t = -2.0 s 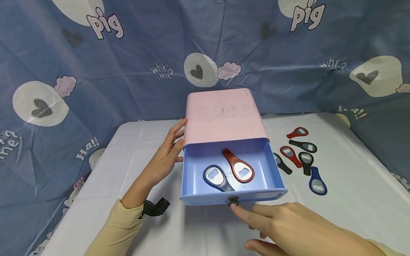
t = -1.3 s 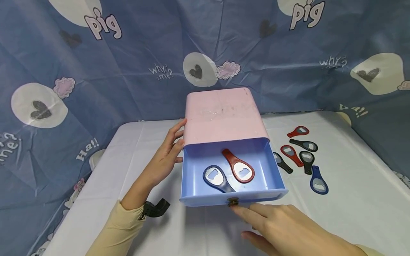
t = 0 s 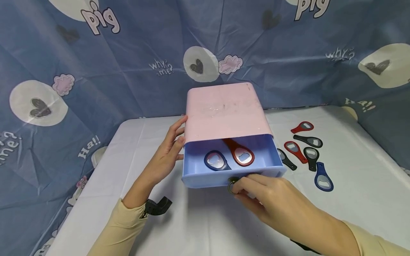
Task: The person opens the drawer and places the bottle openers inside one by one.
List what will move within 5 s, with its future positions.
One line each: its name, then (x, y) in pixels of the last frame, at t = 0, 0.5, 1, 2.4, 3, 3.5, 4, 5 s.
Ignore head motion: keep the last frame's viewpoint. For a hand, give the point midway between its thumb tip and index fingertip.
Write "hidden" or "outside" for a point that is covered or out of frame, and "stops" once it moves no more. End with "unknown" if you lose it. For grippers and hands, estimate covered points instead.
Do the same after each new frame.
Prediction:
light blue plastic drawer: (233, 167) (232, 159) (229, 150) (228, 145) stops
left hand: (181, 127) (181, 126) (180, 125) (187, 131) stops
right hand: (232, 198) (230, 181) (226, 169) (224, 164) (229, 171) (227, 179) (225, 181) (228, 175)

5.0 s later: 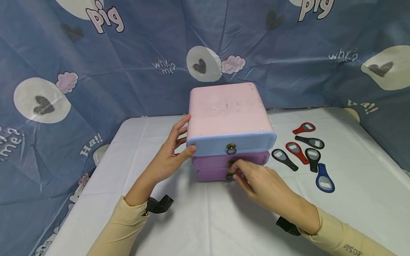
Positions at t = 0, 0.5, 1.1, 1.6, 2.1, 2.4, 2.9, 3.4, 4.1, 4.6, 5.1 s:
purple plastic drawer: (231, 161) (231, 166) (231, 168) (232, 173) (234, 179) (234, 183) stops
right hand: (229, 175) (227, 182) (228, 185) (229, 195) (233, 210) (234, 218) (234, 226) (235, 226) (233, 229) (246, 232) (281, 208)

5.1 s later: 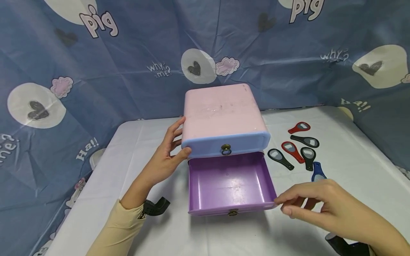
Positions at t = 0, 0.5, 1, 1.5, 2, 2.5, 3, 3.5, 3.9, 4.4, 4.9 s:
blue bottle opener: (318, 174) (318, 174) (318, 174) (318, 174) (318, 174) (318, 174) (318, 174) (318, 174) (323, 177) (325, 176) (329, 175)
right hand: (276, 207) (277, 194) (284, 187) (306, 159) (317, 153) (320, 156) (319, 162) (319, 169) (318, 173) (315, 176) (319, 180)

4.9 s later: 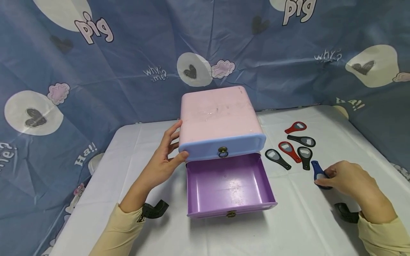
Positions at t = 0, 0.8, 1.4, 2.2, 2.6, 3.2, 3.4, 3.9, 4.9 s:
blue bottle opener: (320, 176) (321, 174) (321, 175) (324, 176) (321, 162) (285, 163) (270, 167) (240, 178) (219, 191)
right hand: (316, 179) (317, 178) (317, 178) (323, 173) (320, 161) (285, 161) (271, 166) (237, 176) (215, 190)

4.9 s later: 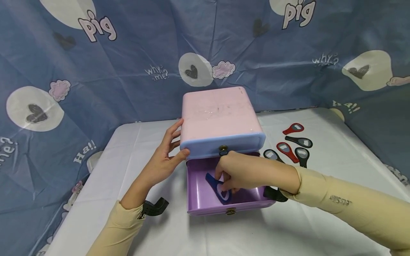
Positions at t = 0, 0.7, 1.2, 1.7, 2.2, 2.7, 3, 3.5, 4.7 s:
blue bottle opener: (219, 188) (210, 195) stops
right hand: (215, 188) (211, 190) (227, 177) (267, 161) (295, 146) (304, 139) (304, 143) (302, 146) (300, 153)

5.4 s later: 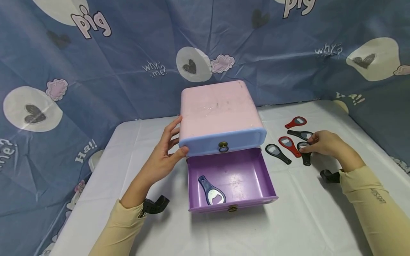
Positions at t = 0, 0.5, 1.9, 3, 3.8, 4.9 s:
black bottle opener: (305, 152) (305, 154) (304, 143) (283, 148) (258, 166) (235, 184)
right hand: (302, 149) (302, 148) (300, 134) (278, 138) (252, 158) (223, 177)

